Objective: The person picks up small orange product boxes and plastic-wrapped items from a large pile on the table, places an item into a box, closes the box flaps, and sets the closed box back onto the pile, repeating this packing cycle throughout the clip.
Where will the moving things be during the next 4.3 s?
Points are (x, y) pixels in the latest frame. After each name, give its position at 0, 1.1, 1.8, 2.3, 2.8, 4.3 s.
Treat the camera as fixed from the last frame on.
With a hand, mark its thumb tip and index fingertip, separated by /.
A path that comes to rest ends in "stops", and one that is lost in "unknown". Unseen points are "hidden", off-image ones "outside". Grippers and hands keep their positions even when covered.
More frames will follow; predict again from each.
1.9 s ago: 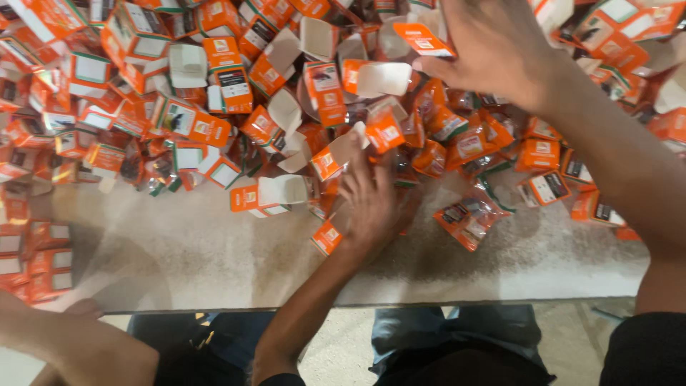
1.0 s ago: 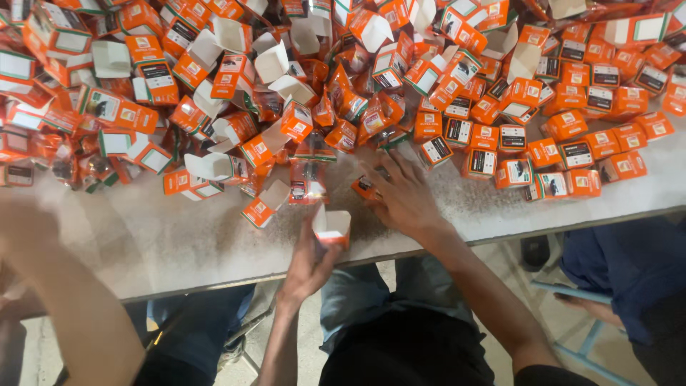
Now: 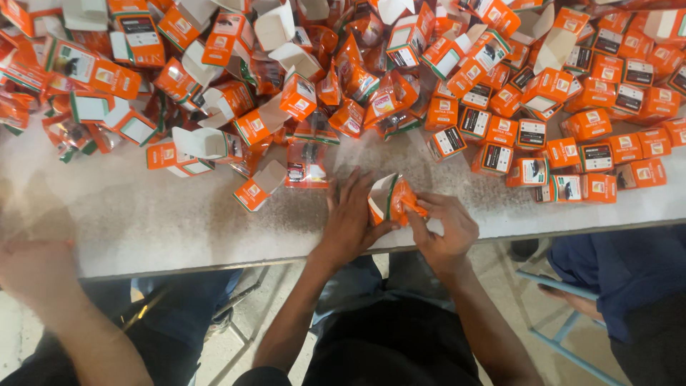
small orange carton: (384, 202) (366, 190) (374, 196) (367, 193) (370, 205) (483, 180)
orange plastic packet: (406, 202) hidden (373, 198) hidden hidden hidden
orange plastic packet: (308, 163) (308, 163) (308, 163) (308, 163) (308, 163) (368, 194)
left hand: (396, 228)/(373, 178) (378, 215)/(366, 179) (369, 211)/(357, 190) (366, 213)/(366, 200) (365, 225)/(367, 211) (361, 206)/(358, 185)
right hand: (407, 205)/(420, 204) (363, 200)/(369, 191) (379, 219)/(389, 188) (378, 217)/(374, 202) (379, 221)/(377, 205) (375, 223)/(371, 183)

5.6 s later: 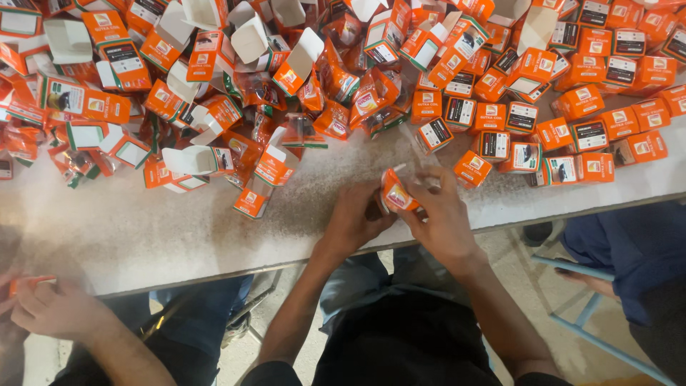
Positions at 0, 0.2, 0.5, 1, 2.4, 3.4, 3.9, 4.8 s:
small orange carton: (386, 198) (385, 199) (389, 197) (391, 194) (385, 197) (384, 208) (383, 209) (552, 104)
small orange carton: (275, 165) (275, 165) (275, 165) (275, 165) (275, 165) (275, 165) (275, 165) (297, 188)
left hand: (396, 217)/(388, 180) (394, 218)/(389, 185) (394, 221)/(387, 180) (396, 215)/(388, 174) (374, 220)/(380, 195) (383, 227)/(377, 218) (384, 227)/(383, 214) (319, 192)/(285, 169)
right hand: (400, 211)/(406, 182) (396, 212)/(405, 179) (404, 222)/(397, 195) (393, 208)/(393, 189) (385, 219)/(382, 197) (396, 220)/(390, 209) (396, 220)/(389, 211) (393, 206)/(402, 170)

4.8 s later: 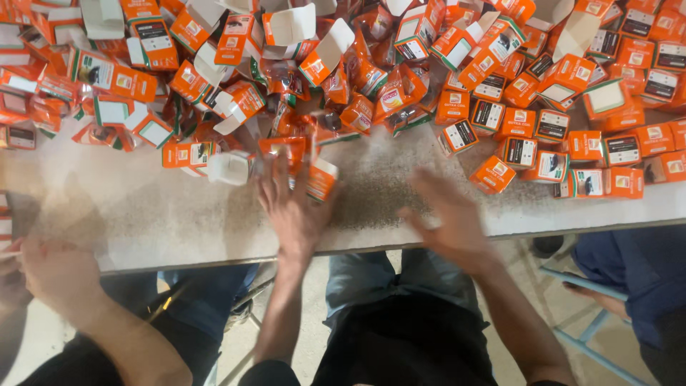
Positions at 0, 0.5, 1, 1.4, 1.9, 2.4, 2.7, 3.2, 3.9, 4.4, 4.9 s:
small orange carton: (318, 180) (323, 195) (375, 207) (379, 193) (375, 190) (380, 200) (382, 198) (384, 195) (389, 204) (387, 203) (389, 209)
orange plastic packet: (357, 113) (349, 111) (392, 201) (381, 199) (378, 193) (378, 202) (380, 199) (384, 197) hidden hidden hidden
left hand: (337, 186)/(305, 160) (343, 213)/(320, 185) (390, 219)/(372, 187) (385, 218)/(370, 188) (386, 217)/(370, 186) (388, 217)/(374, 189) (389, 219)/(371, 188) (386, 215)/(369, 184) (381, 219)/(376, 205) (383, 222)/(385, 205) (384, 226)/(383, 217)
right hand: (412, 206)/(424, 171) (345, 159)/(329, 139) (398, 213)/(410, 197) (398, 226)/(394, 205) (384, 202)/(392, 186) (383, 207)/(395, 199) (377, 224)/(378, 196) (392, 219)/(403, 184) (400, 224)/(401, 208) (393, 219)/(392, 204) (392, 228)/(393, 214)

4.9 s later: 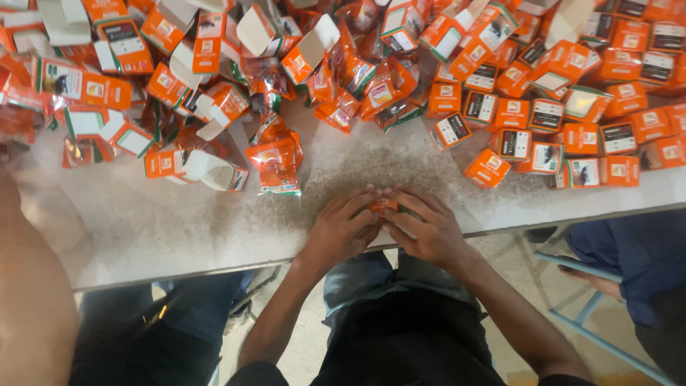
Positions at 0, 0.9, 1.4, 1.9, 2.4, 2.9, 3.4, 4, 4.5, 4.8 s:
small orange carton: (487, 168) (539, 149) (585, 117) (577, 115) stops
small orange carton: (384, 207) (564, 151) (612, 112) (622, 112) stops
small orange carton: (402, 26) (402, 26) (402, 26) (402, 26) (422, 15) (386, 147) (412, 186) (415, 197) (408, 196) (409, 193)
orange plastic packet: (399, 112) (399, 112) (399, 112) (404, 108) (445, 179) (481, 135) (449, 182) (412, 202) (403, 197) (405, 200)
orange plastic packet: (387, 88) (387, 88) (387, 88) (385, 88) (434, 156) (489, 103) stops
bunch of closed orange cartons: (576, 112) (620, 100) (652, 66) (627, 58) stops
left hand: (380, 224)/(379, 215) (556, 172)/(522, 86) (595, 147)/(563, 51) (414, 215)/(412, 199) (505, 59)/(469, 4) (418, 161)/(398, 155) (421, 219)/(402, 153) (426, 223)/(406, 161) (414, 222)/(392, 165) (415, 214)/(399, 167)
right hand: (388, 226)/(389, 212) (545, 170)/(616, 120) (588, 131)/(682, 65) (397, 140)/(400, 104) (440, 197)/(454, 164) (486, 156)/(496, 114) (451, 198)/(464, 170) (423, 204)/(426, 187) (412, 218)/(415, 184) (417, 205)/(414, 186)

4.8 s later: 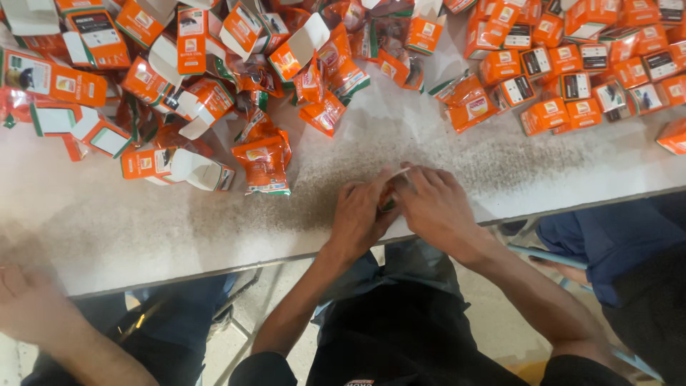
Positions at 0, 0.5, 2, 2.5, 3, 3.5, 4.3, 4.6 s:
small orange carton: (391, 191) (384, 187) (382, 194) (379, 196) (378, 196) (535, 140) stops
small orange carton: (295, 51) (295, 51) (295, 51) (295, 51) (295, 51) (295, 51) (308, 54) (384, 131)
orange plastic packet: (323, 114) (323, 114) (323, 114) (323, 114) (323, 114) (313, 96) (387, 185) (414, 216)
left hand: (398, 211)/(383, 165) (385, 208)/(367, 164) (374, 209)/(368, 196) (380, 206)/(378, 193) (379, 214)/(373, 204) (326, 128)/(321, 113) (321, 71)/(312, 43) (390, 154)/(391, 128)
right hand: (400, 202)/(398, 183) (374, 221)/(382, 183) (392, 209)/(394, 199) (388, 203)/(385, 194) (388, 216)/(382, 205) (455, 178)/(479, 154) (403, 190)/(402, 206) (421, 186)/(414, 208)

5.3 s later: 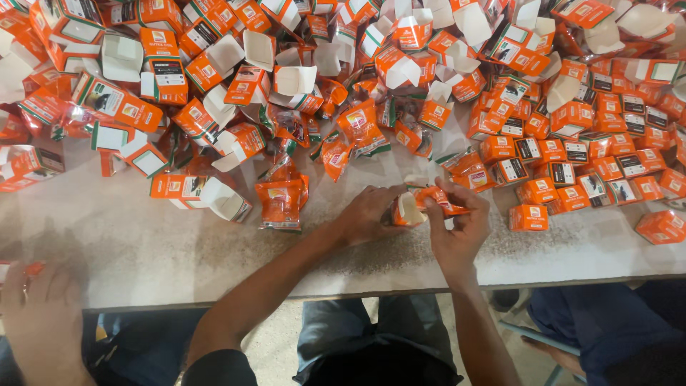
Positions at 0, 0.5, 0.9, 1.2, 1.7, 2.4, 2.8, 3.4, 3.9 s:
orange plastic packet: (439, 200) (417, 216) (408, 215) (409, 212) (412, 218) (416, 210) hidden hidden hidden
left hand: (407, 232)/(410, 183) (406, 234)/(417, 186) (411, 235)/(423, 187) (412, 237)/(423, 187) (414, 238)/(424, 191) (412, 226)/(409, 189) (411, 226)/(414, 197) (408, 227)/(410, 219) (396, 234)/(408, 221)
right hand: (431, 202)/(457, 190) (416, 235)/(427, 206) (417, 225)/(411, 206) (413, 214)/(423, 206) (416, 222)/(422, 208) (416, 231)/(439, 201) (419, 231)/(421, 209) (418, 230)/(424, 214) (416, 232)/(418, 217)

